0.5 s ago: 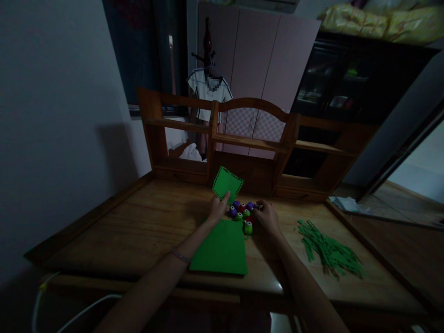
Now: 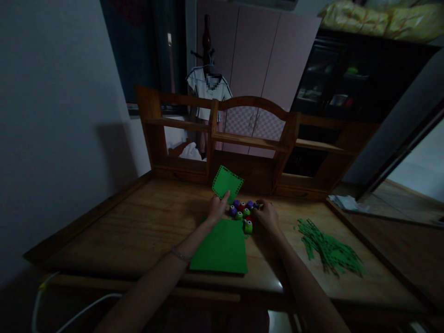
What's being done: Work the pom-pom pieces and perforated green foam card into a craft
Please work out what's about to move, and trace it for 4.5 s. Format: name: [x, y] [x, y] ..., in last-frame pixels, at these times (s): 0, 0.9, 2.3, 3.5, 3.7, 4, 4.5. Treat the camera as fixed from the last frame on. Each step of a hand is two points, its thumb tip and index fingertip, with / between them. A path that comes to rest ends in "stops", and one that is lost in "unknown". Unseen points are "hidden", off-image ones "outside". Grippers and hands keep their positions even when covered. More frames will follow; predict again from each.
right hand: [256, 209]/[256, 204] [254, 211]/[246, 200] [253, 211]/[249, 202] [254, 203]/[251, 203] stops

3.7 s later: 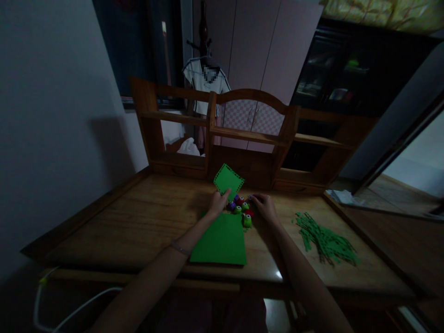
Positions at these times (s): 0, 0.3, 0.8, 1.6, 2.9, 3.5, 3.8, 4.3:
purple craft punch: [232, 205] [232, 205] [232, 205] [232, 205] [232, 202] [251, 191] [246, 190] [244, 191]
right hand: [252, 197]/[250, 197] [251, 199]/[250, 198] [248, 201]/[251, 199] [250, 199]/[251, 197] [233, 206]/[232, 200] [252, 191]/[251, 188] [246, 196]/[246, 189] [244, 197]/[244, 190]

